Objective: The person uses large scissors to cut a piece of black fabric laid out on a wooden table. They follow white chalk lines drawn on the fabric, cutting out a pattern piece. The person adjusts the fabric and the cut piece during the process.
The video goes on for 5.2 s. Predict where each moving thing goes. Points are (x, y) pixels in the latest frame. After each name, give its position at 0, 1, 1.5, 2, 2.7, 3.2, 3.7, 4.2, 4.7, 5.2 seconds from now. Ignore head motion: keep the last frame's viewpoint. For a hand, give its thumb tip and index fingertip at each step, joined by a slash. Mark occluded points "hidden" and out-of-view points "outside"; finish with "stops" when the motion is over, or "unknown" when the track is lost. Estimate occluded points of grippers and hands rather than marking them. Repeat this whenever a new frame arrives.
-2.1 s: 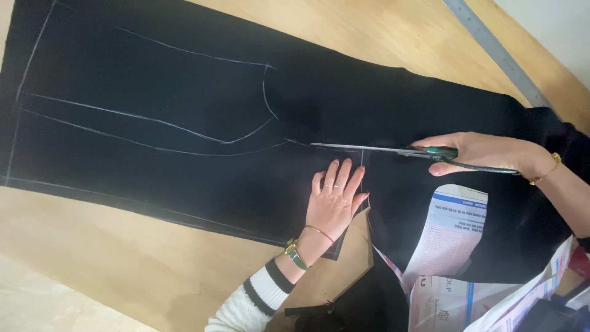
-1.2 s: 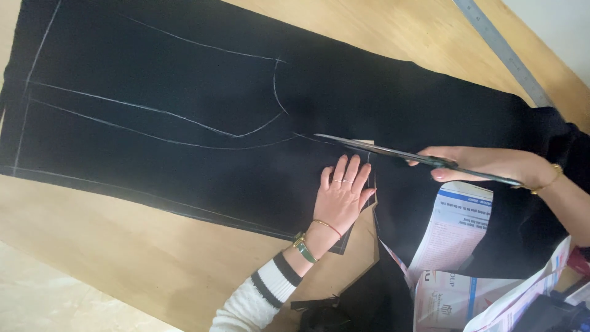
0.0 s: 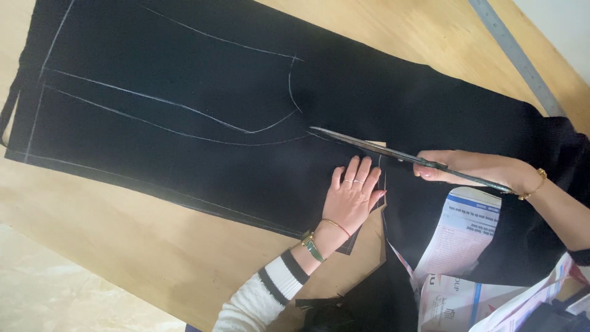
large green-handled scissors: (410, 159) (415, 146) (389, 119) (379, 118) (365, 120) (355, 127) (350, 135) (343, 140) (331, 141) (325, 146)
right hand: (418, 173)/(426, 183) (429, 164)/(408, 149) (404, 134)/(381, 117) (393, 136)/(369, 112) (377, 138)/(362, 118) (363, 143)/(359, 135) (358, 155)/(354, 150) (351, 156)/(369, 158) (335, 159)/(363, 158) (327, 164)/(351, 164)

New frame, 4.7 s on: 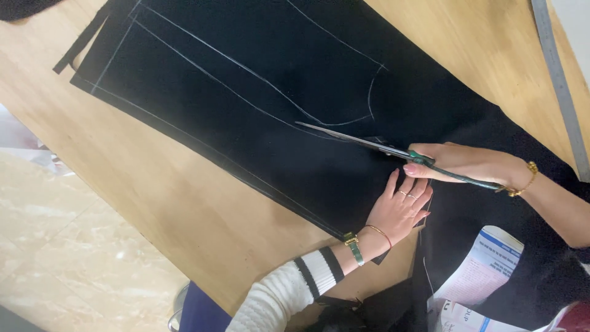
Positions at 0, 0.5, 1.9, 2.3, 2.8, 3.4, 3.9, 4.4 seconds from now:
large green-handled scissors: (400, 153) (393, 156) (397, 162) (396, 161) (378, 156) (376, 153) (364, 148) (354, 145)
left hand: (427, 212)/(429, 188) (428, 212)/(430, 187) (304, 232)/(299, 209) (305, 232)/(298, 204) (306, 233)/(299, 206) (305, 233)/(298, 206) (304, 233)/(296, 206) (300, 239)/(295, 206)
right hand: (404, 171)/(426, 176) (393, 173)/(413, 179) (404, 180)/(390, 163) (403, 179)/(387, 167) (383, 176)/(373, 171) (380, 172)/(386, 175) (367, 167)/(373, 173) (355, 158)/(373, 172)

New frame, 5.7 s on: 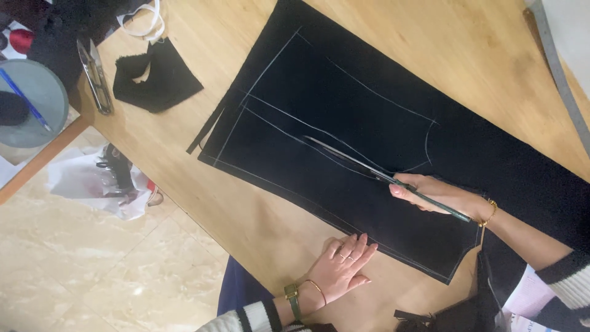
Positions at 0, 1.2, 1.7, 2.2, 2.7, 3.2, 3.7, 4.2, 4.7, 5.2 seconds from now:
large green-handled scissors: (385, 176) (340, 153) (318, 140) (299, 130) (296, 128) (305, 121) (413, 292) outside (438, 250) (524, 181)
large black fabric sheet: (478, 171) (478, 171) (478, 171) (478, 171) (478, 171) (478, 171) (478, 171) (478, 171) (475, 159) (475, 156)
left hand: (368, 278)/(374, 244) (367, 278)/(372, 243) (367, 278)/(372, 244) (366, 277)/(372, 244) (366, 277)/(372, 244) (362, 276)/(370, 243) (295, 214)/(290, 185) (254, 156)/(244, 139) (283, 49)/(267, 11) (303, 9)/outside
right hand: (387, 187)/(402, 199) (339, 159)/(361, 171) (318, 151)/(333, 164) (298, 139)/(317, 154) (293, 136)/(316, 151) (307, 133)/(319, 150) (407, 314)/(395, 305) outside (415, 257)/(442, 258) (508, 177)/(512, 193)

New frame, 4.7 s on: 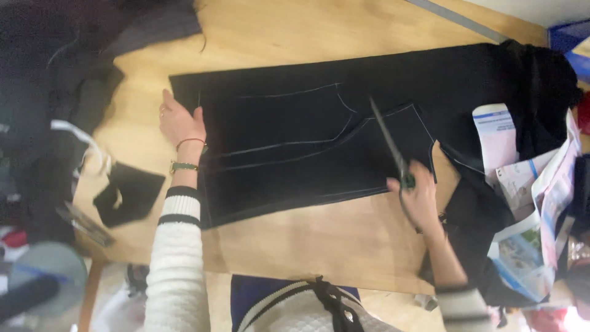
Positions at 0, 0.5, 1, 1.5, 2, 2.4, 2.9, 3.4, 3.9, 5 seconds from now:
large green-handled scissors: (401, 166) (425, 77) (457, 60) (416, 193) (453, 220) (461, 219) (461, 216) (460, 217) (451, 219) (437, 250)
large black fabric sheet: (387, 85) (388, 81) (411, 58) (405, 61) stops
black fabric pattern piece: (318, 180) (318, 180) (318, 180) (320, 176) (318, 174) (318, 170) (307, 185) (303, 196) (295, 190) (295, 190)
thin black fabric strip: (175, 202) (175, 202) (175, 202) (175, 202) (175, 202) (175, 202) (175, 202) (175, 202) (190, 102) (185, 78)
left hand: (199, 110)/(168, 95) (194, 74)/(182, 72) (250, 37)/(225, 19) (329, 218)/(327, 186) (318, 208)/(315, 179) (335, 188)/(329, 171) (331, 199)/(328, 175) (320, 218)/(323, 193) (201, 131)/(191, 114) (284, 184)/(284, 178)
right hand: (389, 182)/(410, 169) (412, 82)/(426, 89) (441, 65)/(457, 70) (401, 206)/(420, 202) (433, 226)/(453, 231) (444, 226)/(462, 228) (444, 225)/(462, 225) (443, 225)/(462, 226) (433, 228)/(450, 228) (421, 265)/(436, 256)

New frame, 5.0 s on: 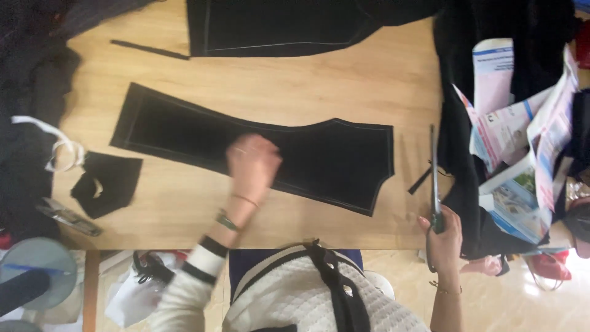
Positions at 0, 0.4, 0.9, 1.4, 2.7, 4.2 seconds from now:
large green-handled scissors: (435, 203) (453, 202) (506, 175) (502, 133) (488, 116) (471, 120)
left hand: (271, 153)/(271, 146) (383, 168)/(377, 156) (403, 155)/(399, 148) (398, 134)/(393, 131) stops
right hand: (420, 219)/(435, 209) (445, 226)/(455, 207) (521, 190)/(497, 186) (531, 137)/(495, 151) (510, 115)/(492, 135) (488, 124)/(454, 130)

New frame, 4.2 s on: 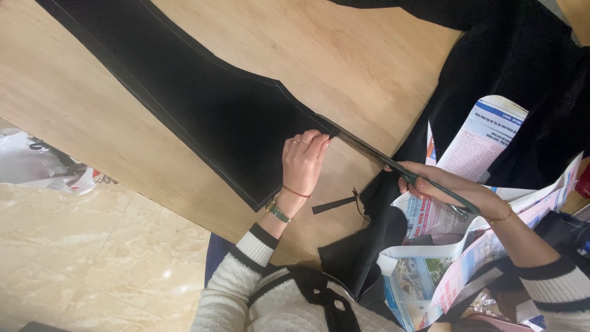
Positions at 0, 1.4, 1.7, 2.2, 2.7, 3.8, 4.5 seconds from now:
large green-handled scissors: (404, 172) (418, 177) (418, 177) (419, 179) (423, 179) (407, 172) (403, 173)
left hand: (327, 140)/(326, 137) (323, 141)/(316, 131) (311, 134)/(307, 123) (296, 121)/(285, 109) (311, 139)/(306, 128) (317, 148)/(319, 140) (316, 148)/(319, 140)
right hand: (414, 185)/(384, 173) (438, 197)/(403, 182) (435, 200)/(407, 179) (435, 199)/(409, 187) (444, 198)/(418, 175) (413, 187)/(397, 162) (410, 187)/(395, 167)

